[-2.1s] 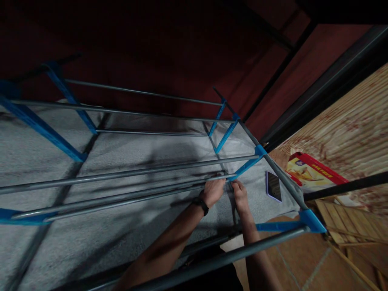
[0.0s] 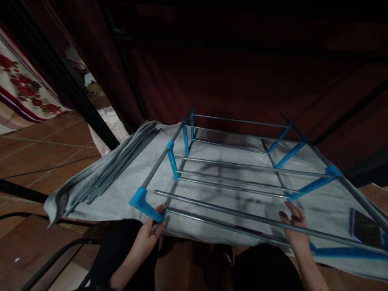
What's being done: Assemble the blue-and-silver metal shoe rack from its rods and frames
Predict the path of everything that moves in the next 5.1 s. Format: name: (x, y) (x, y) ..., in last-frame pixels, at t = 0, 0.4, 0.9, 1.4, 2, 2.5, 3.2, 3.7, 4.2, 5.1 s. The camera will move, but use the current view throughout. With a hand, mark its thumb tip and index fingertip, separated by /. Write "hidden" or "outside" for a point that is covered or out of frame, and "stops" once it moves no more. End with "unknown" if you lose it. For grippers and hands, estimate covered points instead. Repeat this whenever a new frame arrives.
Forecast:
blue-and-silver shoe rack frame: (239, 168) (240, 167) (240, 161) (237, 162) (238, 162) stops
silver metal rod: (233, 228) (235, 230) (225, 211) stops
left hand: (165, 222)/(164, 210) (163, 226)/(167, 214) (168, 165)/(167, 155) (176, 164)/(175, 160) (175, 163)/(173, 159) (177, 163)/(175, 158) (166, 148)/(175, 144) (170, 148)/(172, 141) (177, 154)/(172, 142) (180, 154)/(174, 143)

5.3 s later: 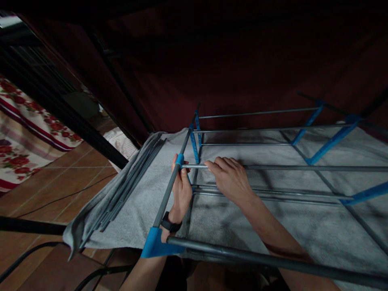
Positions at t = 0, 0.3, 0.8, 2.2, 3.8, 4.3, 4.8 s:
blue-and-silver shoe rack frame: (264, 167) (263, 166) (263, 165) (267, 167) (256, 164) (257, 164) (252, 162)
silver metal rod: (276, 167) (276, 167) (285, 167) (270, 166) stops
silver metal rod: (261, 191) (261, 191) (261, 191) (261, 191) (285, 184) (284, 183) (291, 190)
left hand: (184, 169)/(177, 156) (185, 170)/(178, 156) (190, 174)/(186, 162) (188, 185)/(190, 178) (193, 185)/(190, 190) stops
right hand: (212, 170)/(206, 166) (212, 170)/(206, 167) (215, 172)/(204, 162) (230, 208)/(227, 207) (265, 182)/(263, 184) stops

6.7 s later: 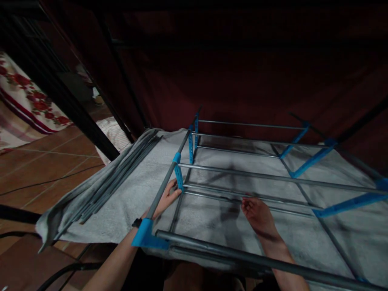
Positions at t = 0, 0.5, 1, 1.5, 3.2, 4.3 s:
silver metal rod: (247, 196) (239, 194) (243, 195) (245, 196) (254, 203) (254, 203)
silver metal rod: hidden (122, 176) (125, 175) (123, 176) outside (276, 226)
left hand: (180, 189)/(181, 180) (121, 184)/(117, 179) (125, 182)/(127, 179) (127, 182)/(129, 181) unknown
right hand: (250, 200)/(251, 198) (237, 203)/(234, 200) (236, 202)/(234, 199) (236, 202)/(233, 199) outside (291, 222)/(290, 219)

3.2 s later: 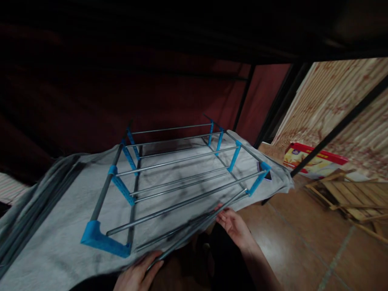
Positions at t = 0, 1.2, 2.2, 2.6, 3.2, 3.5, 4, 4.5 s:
silver metal rod: (203, 223) (197, 185) (187, 190) stops
silver metal rod: (197, 220) (197, 220) (205, 218) (199, 219) (200, 217) stops
right hand: (223, 214)/(221, 208) (212, 182)/(212, 181) (204, 196)/(204, 194) (192, 224)/(190, 219) (186, 227)/(185, 226) (186, 226)/(186, 226) (183, 216)/(180, 209) (184, 203)/(181, 206)

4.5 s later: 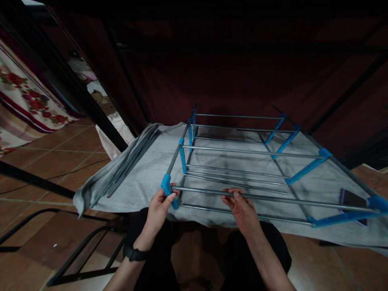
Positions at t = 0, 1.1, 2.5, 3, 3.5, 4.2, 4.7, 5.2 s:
silver metal rod: (267, 199) (268, 191) (260, 190) (248, 185) (280, 204) (235, 172) (247, 165) (244, 162)
left hand: (175, 194)/(175, 188) (203, 208)/(206, 194) (265, 198)/(260, 196) (245, 191)/(239, 190) (272, 210)/(262, 203) (242, 176)/(239, 176) (251, 170)/(248, 171) (249, 166)/(249, 165)
right hand: (236, 194)/(231, 194) (242, 192)/(239, 187) unknown

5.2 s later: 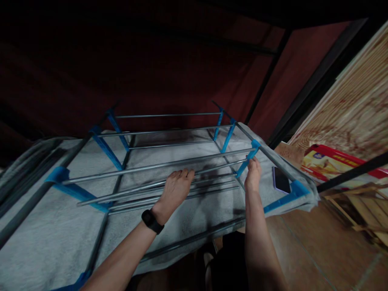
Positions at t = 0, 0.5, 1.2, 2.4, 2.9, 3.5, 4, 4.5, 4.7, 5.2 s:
left hand: (192, 179)/(193, 176) (190, 179)/(194, 176) (190, 178)/(194, 176) (186, 193)/(193, 182) outside (90, 200)/(92, 192) (89, 198)/(91, 194) (90, 197)/(93, 195) (90, 198)/(95, 193) (94, 202)/(96, 189)

